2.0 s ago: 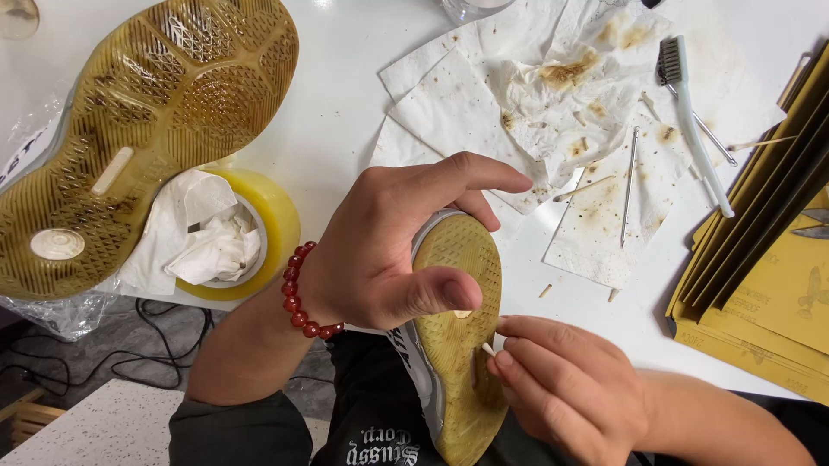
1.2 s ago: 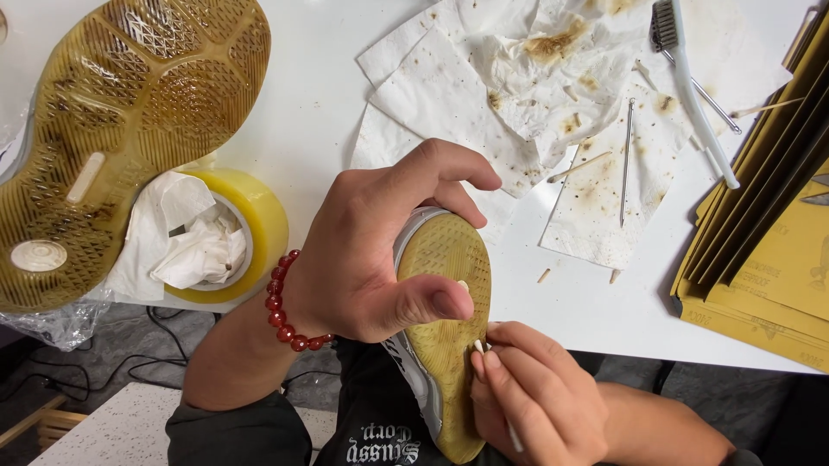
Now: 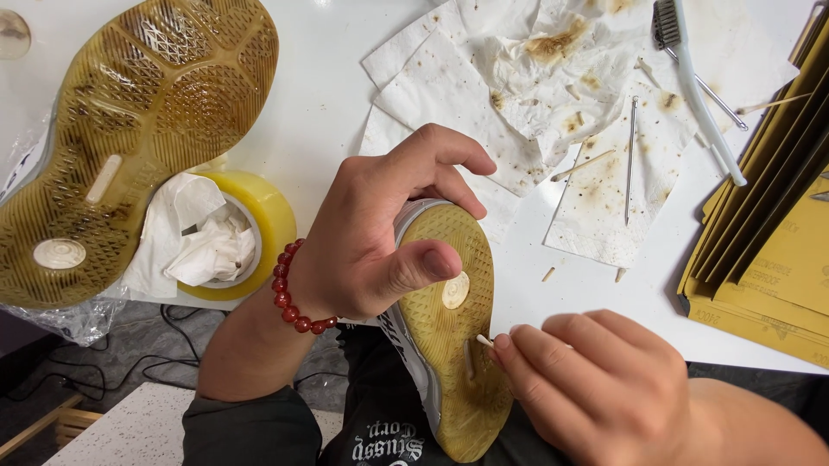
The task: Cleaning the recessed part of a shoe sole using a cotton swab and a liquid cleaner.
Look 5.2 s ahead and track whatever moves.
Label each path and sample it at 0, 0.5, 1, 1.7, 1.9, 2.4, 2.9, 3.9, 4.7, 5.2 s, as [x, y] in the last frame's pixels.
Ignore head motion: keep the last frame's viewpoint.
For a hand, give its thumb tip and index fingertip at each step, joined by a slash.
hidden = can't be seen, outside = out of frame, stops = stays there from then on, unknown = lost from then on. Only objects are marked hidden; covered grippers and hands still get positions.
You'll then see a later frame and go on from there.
white sneaker with yellow-brown sole: [449, 330] [451, 331] [448, 328] [459, 332] [459, 332] [464, 325] [469, 327] [474, 324] [466, 330] [465, 340]
wooden cotton swab: [490, 343] [488, 335] [488, 338] [515, 342] [543, 350] [489, 357] [479, 357] [481, 354] [487, 375] [476, 360]
left hand: [438, 266]/[477, 167] [474, 245]/[476, 175] [475, 266]/[469, 182] [479, 272]/[475, 172] [460, 282]/[469, 178] [446, 279]/[470, 181] [458, 282]/[474, 183] [451, 280]/[469, 172] [469, 280]/[473, 172] [462, 282]/[476, 182]
right hand: [510, 349]/[507, 339] [497, 346]/[516, 352] [496, 340]/[507, 337] [490, 358]/[503, 364] [529, 358]/[533, 366] [499, 366]/[502, 353] [483, 344]/[495, 352] [490, 353]/[502, 356] [498, 384]/[511, 388] [490, 374]/[487, 355]

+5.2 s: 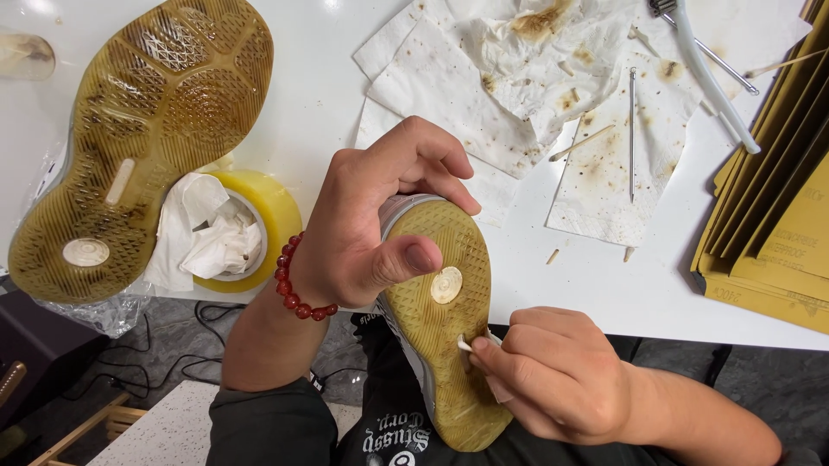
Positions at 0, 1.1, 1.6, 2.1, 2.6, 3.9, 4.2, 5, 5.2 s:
white sneaker with yellow-brown sole: [440, 321] [430, 316] [421, 326] [432, 333] [442, 331] [433, 325] [443, 322] stops
wooden cotton swab: [470, 348] [474, 354] [472, 363] [485, 364] [510, 338] [521, 391] [508, 392] stops
left hand: [422, 259]/[456, 169] [407, 238]/[444, 163] [470, 220]/[455, 174] [519, 215]/[468, 186] [488, 207]/[457, 168] [472, 223]/[453, 174] [506, 208]/[468, 176] [480, 215]/[462, 172] [500, 204]/[463, 176]
right hand: [486, 363]/[480, 343] [485, 367]/[488, 349] [488, 376]/[481, 351] [510, 391]/[524, 386] [542, 359]/[524, 330] [498, 393]/[491, 376] [491, 400]/[482, 379] [494, 391]/[488, 373] [490, 391]/[485, 372]

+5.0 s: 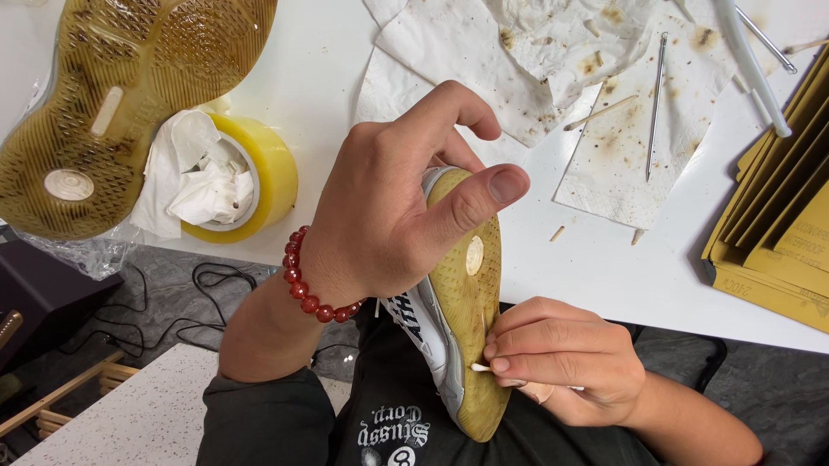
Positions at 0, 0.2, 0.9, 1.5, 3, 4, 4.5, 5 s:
wooden cotton swab: [526, 377] [522, 379] [535, 380] [535, 402] [555, 388] [531, 404] [502, 419] [559, 396]
left hand: [515, 187]/[489, 145] [537, 178]/[489, 150] [528, 182]/[484, 150] [553, 201]/[491, 158] [525, 194]/[487, 150] [541, 207]/[489, 159] [548, 201]/[497, 157] [514, 214]/[488, 156]
right hand: [501, 380]/[497, 361] [497, 379]/[493, 360] [506, 387]/[503, 364] [498, 401]/[493, 372] [514, 376]/[512, 354] [482, 388]/[488, 363] [504, 400]/[480, 358] [513, 386]/[515, 361]

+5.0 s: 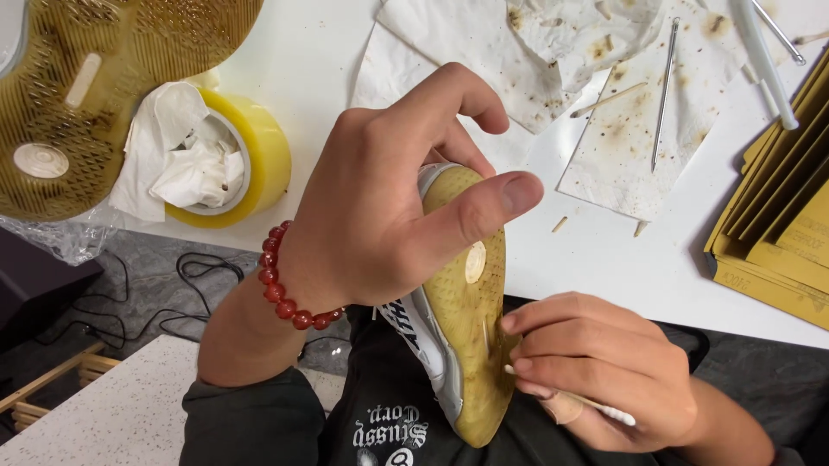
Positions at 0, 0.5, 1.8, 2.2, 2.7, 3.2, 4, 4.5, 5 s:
wooden cotton swab: [569, 395] [531, 408] [532, 382] [533, 360] [534, 379] [530, 415] [551, 384] [520, 391] [489, 370]
left hand: [530, 202]/[497, 137] [498, 214]/[485, 139] [525, 179]/[486, 133] [529, 177]/[489, 131] [510, 189]/[477, 143] [526, 182]/[485, 135] [498, 186]/[475, 126] [495, 186]/[476, 128] [505, 194]/[484, 135]
right hand: [518, 384]/[521, 358] [486, 396]/[488, 378] [490, 382]/[485, 367] [506, 381]/[493, 371] [493, 386]/[493, 369] [485, 356]/[496, 349] [517, 378]/[520, 364] [496, 391]/[498, 368] [493, 383]/[494, 356]

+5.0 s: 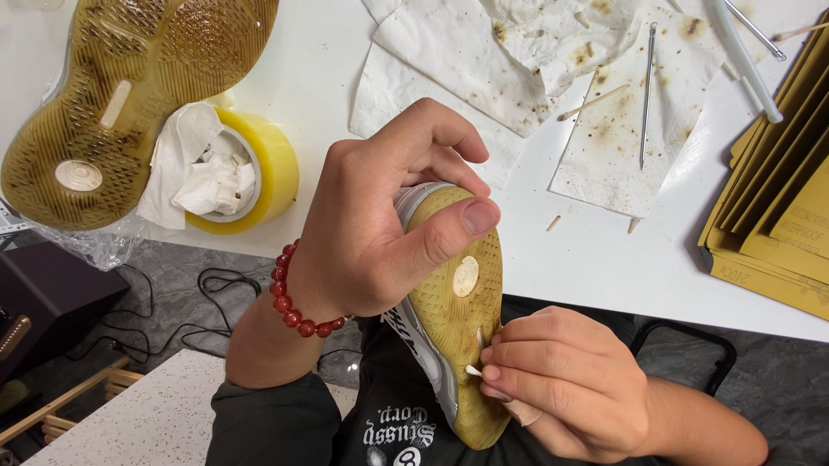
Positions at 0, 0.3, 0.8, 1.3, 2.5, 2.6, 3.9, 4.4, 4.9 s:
white sneaker with yellow-brown sole: [452, 315] [452, 316] [455, 321] [461, 325] [459, 323] [462, 322] [459, 315] [440, 315] [479, 320]
wooden cotton swab: [486, 377] [488, 361] [495, 353] [498, 349] [534, 368] [532, 354] [605, 202] [638, 332] [623, 318]
left hand: [487, 210]/[473, 158] [487, 212]/[473, 160] [502, 219]/[481, 168] [519, 212]/[487, 167] [513, 208]/[477, 163] [515, 207]/[478, 162] [444, 186]/[440, 152] [379, 180]/[377, 144] [440, 177]/[432, 135]
right hand: [491, 390]/[490, 363] [497, 368]/[496, 346] [531, 354]/[516, 331] [529, 379]/[519, 356] [538, 373]/[500, 353] [525, 363]/[505, 362] [604, 222]/[627, 203] [663, 335]/[686, 330] [624, 328]/[630, 319]

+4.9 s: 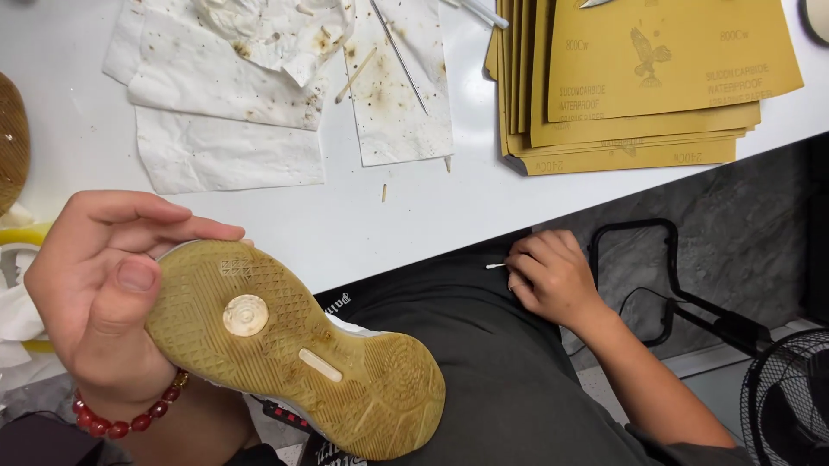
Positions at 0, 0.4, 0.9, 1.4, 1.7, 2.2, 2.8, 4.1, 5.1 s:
white sneaker with yellow-brown sole: [293, 348] [292, 358] [234, 397] [215, 366] [217, 357] [208, 358] [225, 354] [236, 351] [240, 348]
wooden cotton swab: [506, 264] [536, 249] [425, 303] [328, 338] [318, 349] [306, 352] [316, 349] [338, 333] [368, 317]
left hand: [148, 250]/[170, 205] [138, 261]/[168, 220] [116, 239]/[154, 198] [89, 240]/[162, 150] [116, 239]/[200, 181] [116, 248]/[197, 194] [170, 216]/[210, 184] [192, 207]/[220, 201] [201, 223]/[228, 214]
right hand: [512, 273]/[511, 263] [546, 252]/[535, 251] [427, 314]/[429, 300] [331, 342]/[327, 329] [324, 351]/[311, 341] [312, 354]/[302, 337] [360, 350]/[318, 334] [367, 343]/[350, 325] [370, 330]/[368, 333]

